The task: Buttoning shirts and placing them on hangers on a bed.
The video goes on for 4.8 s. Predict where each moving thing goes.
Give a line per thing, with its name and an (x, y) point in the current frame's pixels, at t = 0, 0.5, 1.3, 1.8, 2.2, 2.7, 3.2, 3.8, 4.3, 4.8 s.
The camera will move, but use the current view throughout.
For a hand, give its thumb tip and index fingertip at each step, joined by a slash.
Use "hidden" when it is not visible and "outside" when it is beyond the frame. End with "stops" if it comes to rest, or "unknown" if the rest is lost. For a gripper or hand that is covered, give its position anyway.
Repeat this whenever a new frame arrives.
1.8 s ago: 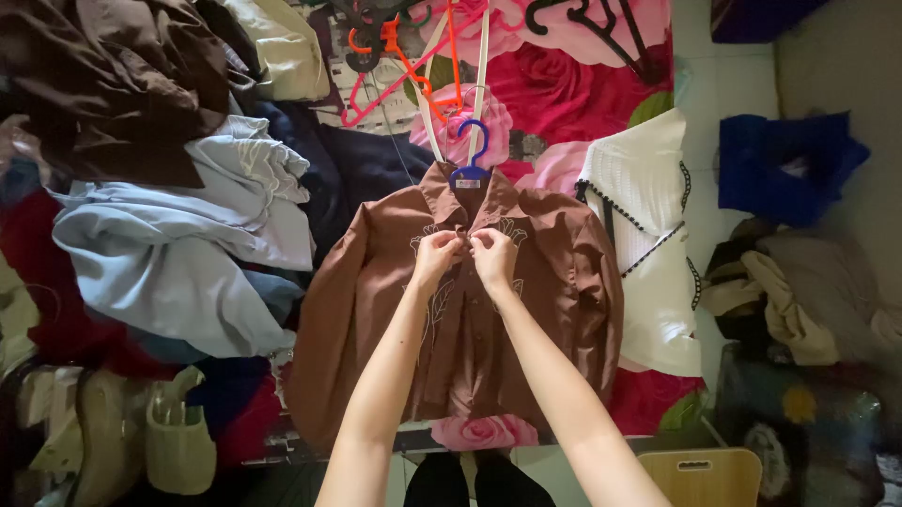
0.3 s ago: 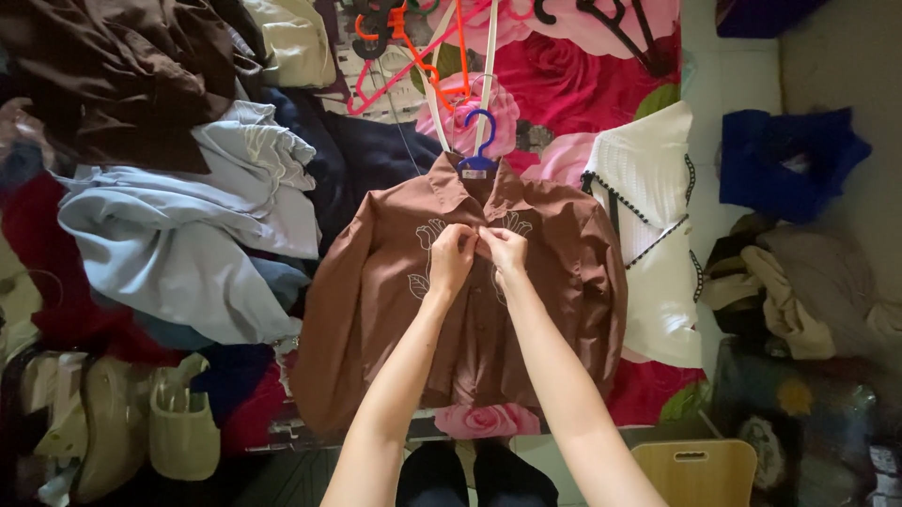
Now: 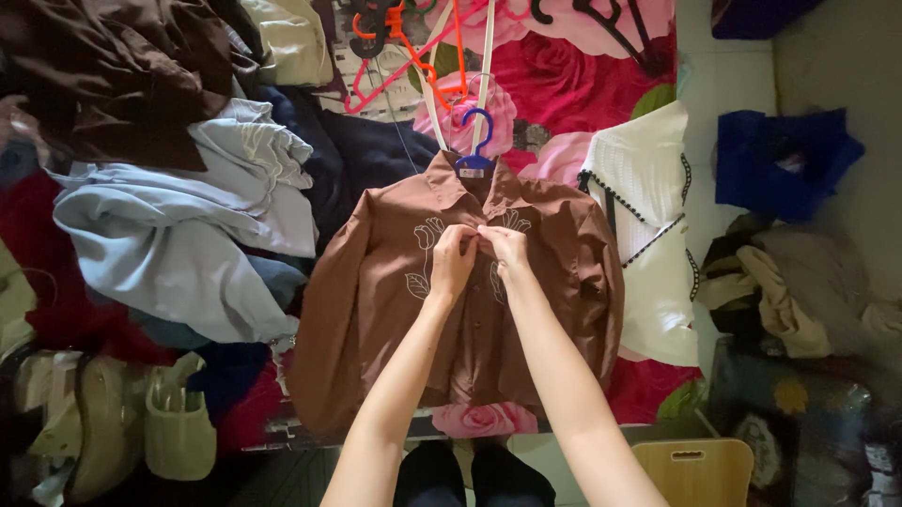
left hand: (476, 237)/(471, 231) (468, 226)/(470, 226) (474, 264)/(469, 248) (460, 246)/(457, 244) (466, 246)/(461, 238) (468, 240)/(463, 237) (468, 238)/(465, 232) (475, 242)/(466, 240) (476, 244)/(471, 243) (479, 247)/(477, 243)
right hand: (481, 226)/(479, 227) (478, 221)/(476, 227) (488, 255)/(488, 243) (477, 256)/(479, 248) (478, 245)/(478, 245) (474, 238)/(473, 238) (476, 236)/(474, 236) (470, 233)/(475, 237) (478, 234)/(480, 237) (483, 237)/(486, 239)

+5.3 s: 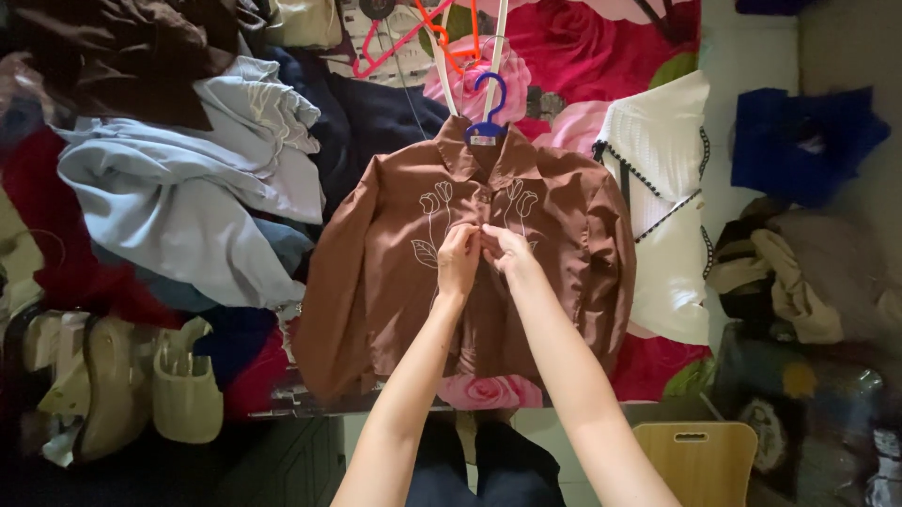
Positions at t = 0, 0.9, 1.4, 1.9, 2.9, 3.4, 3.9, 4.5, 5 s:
left hand: (478, 234)/(476, 226) (477, 232)/(474, 228) (479, 228)/(478, 224) (468, 224)/(469, 224) (478, 247)/(471, 242) (467, 247)/(467, 234) (461, 255)/(463, 247) stops
right hand: (485, 224)/(484, 227) (483, 222)/(486, 224) (483, 221)/(484, 224) (475, 226)/(474, 225) (489, 246)/(485, 231) (479, 246)/(480, 243) (471, 256)/(471, 255) stops

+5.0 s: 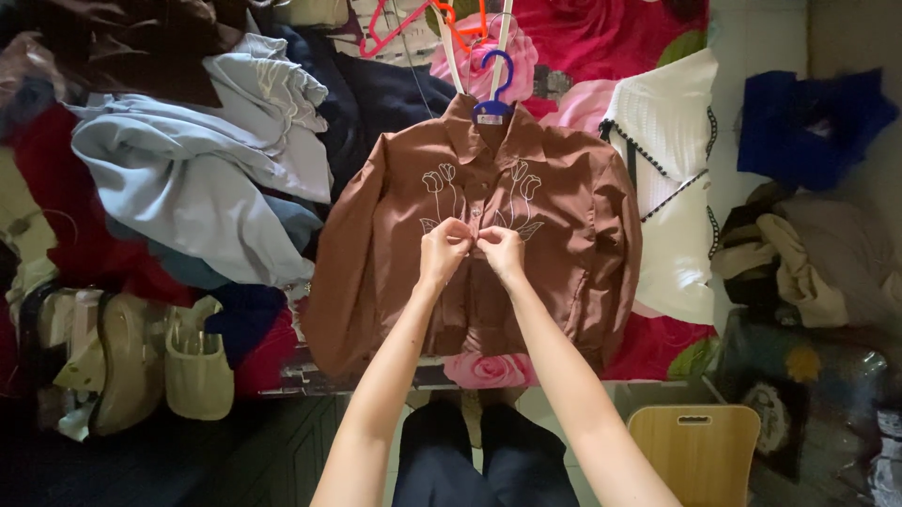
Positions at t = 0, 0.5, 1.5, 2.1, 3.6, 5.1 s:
left hand: (469, 238)/(468, 229) (474, 240)/(469, 236) (462, 239)/(463, 239) (464, 245)/(469, 249) (461, 263)/(458, 257) (457, 265)/(452, 260)
right hand: (478, 239)/(479, 234) (476, 231)/(479, 233) (473, 238)/(473, 237) (472, 238)/(476, 233) (475, 257)/(475, 253) (466, 265)/(465, 265)

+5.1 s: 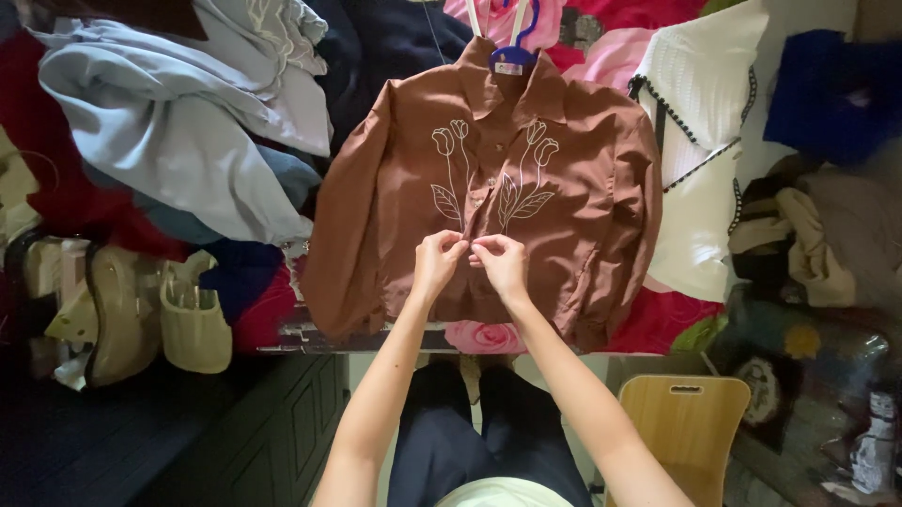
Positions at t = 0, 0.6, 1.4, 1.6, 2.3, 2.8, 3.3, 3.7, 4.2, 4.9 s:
brown embroidered shirt: (488, 203) (486, 203) (486, 200) (484, 201) (481, 200) (480, 197) (479, 202) (475, 234) (483, 203) hidden
blue plastic hanger: (513, 49) (513, 49) (513, 49) (513, 49) (513, 49) (513, 49) (513, 49) (513, 49) (522, 27) hidden
left hand: (465, 241)/(460, 235) (464, 242)/(462, 237) (464, 242)/(462, 234) (464, 244)/(462, 237) (471, 239)/(468, 233) (468, 239)/(466, 238) (463, 233)/(470, 237) (451, 127)/(452, 129) (490, 55)/(490, 49) unknown
right hand: (475, 242)/(474, 241) (475, 240)/(474, 238) (476, 241)/(476, 239) (476, 241)/(476, 238) (475, 230)/(473, 231) (481, 233)/(483, 226) (479, 233)/(487, 232) (538, 159)/(547, 143) (564, 89)/(570, 78) unknown

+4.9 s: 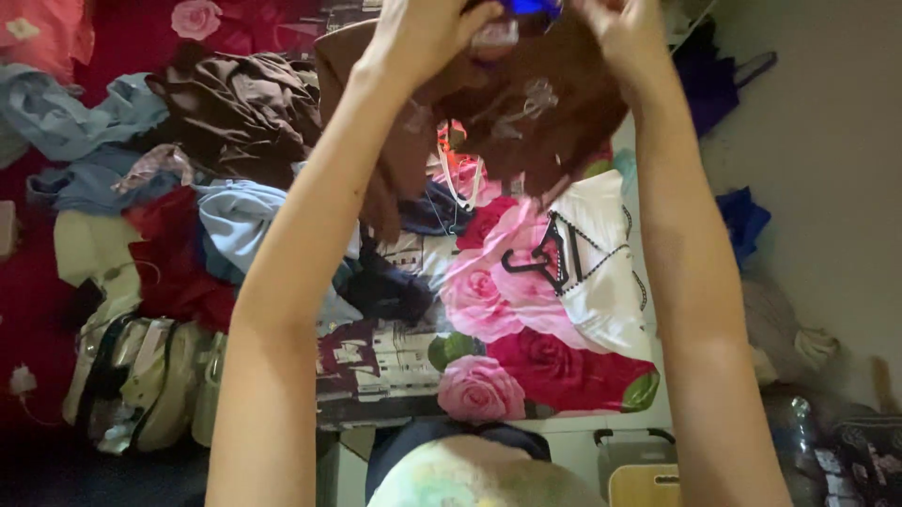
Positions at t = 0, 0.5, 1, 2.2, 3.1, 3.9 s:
brown embroidered shirt: (486, 101) (444, 126) (446, 233) (451, 215) (454, 248) (470, 211)
blue plastic hanger: (524, 7) (460, 23) outside outside (492, 33) (552, 19)
right hand: (579, 4)/(580, 7) (664, 13)/(649, 7) (644, 91)/(648, 101) (590, 104)/(623, 99) (572, 86)/(568, 69) (637, 67)/(634, 56)

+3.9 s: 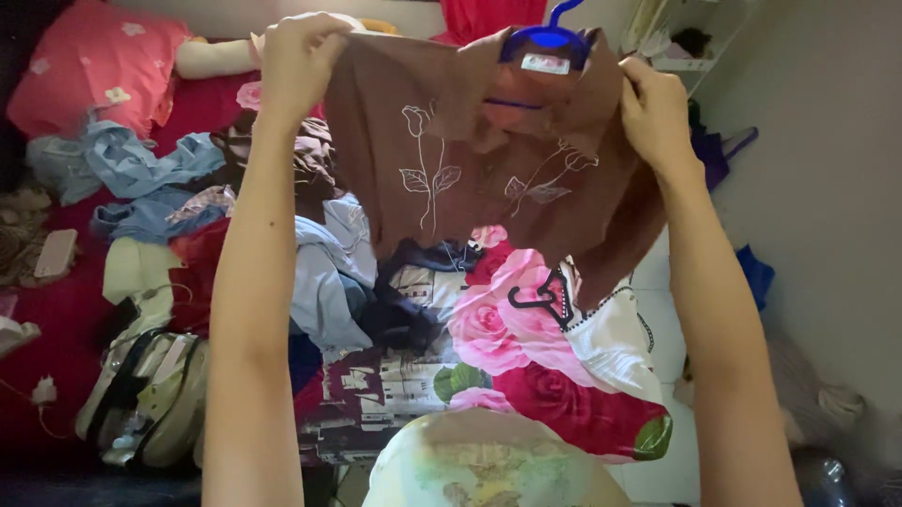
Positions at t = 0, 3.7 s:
left hand: (342, 38)/(348, 30) (452, 41)/(442, 13)
right hand: (619, 77)/(617, 70) (593, 53)/(591, 41)

